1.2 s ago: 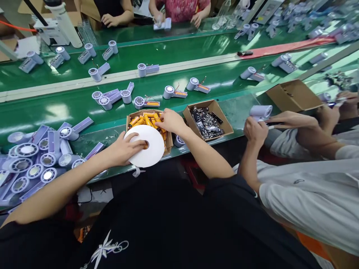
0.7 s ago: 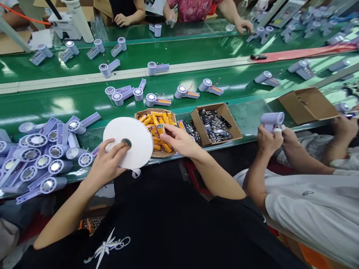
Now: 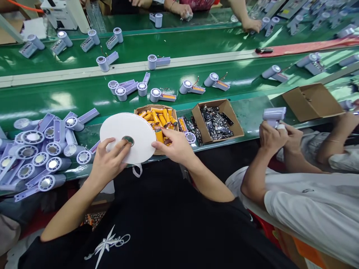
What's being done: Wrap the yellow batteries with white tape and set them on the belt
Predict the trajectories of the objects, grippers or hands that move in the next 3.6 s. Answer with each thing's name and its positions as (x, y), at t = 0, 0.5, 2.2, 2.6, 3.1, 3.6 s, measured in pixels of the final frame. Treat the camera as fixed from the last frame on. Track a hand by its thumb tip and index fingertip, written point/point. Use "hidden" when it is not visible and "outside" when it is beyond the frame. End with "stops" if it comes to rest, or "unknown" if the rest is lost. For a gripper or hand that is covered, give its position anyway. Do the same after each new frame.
white tape roll: (128, 139) (149, 144) (155, 144) (155, 144) (152, 142) (97, 135)
yellow battery: (159, 135) (218, 93) hidden hidden (144, 100) (144, 100)
lavender handheld fan housing: (144, 86) (144, 86) (131, 105) (135, 105) (137, 98) (137, 98)
left hand: (123, 156)/(132, 143) (148, 167)/(155, 146) unknown
right hand: (150, 145)/(156, 138) (208, 98)/(206, 90) (137, 108)/(137, 107) (141, 109)/(139, 109) (173, 135)/(176, 143) (141, 182)/(145, 183)

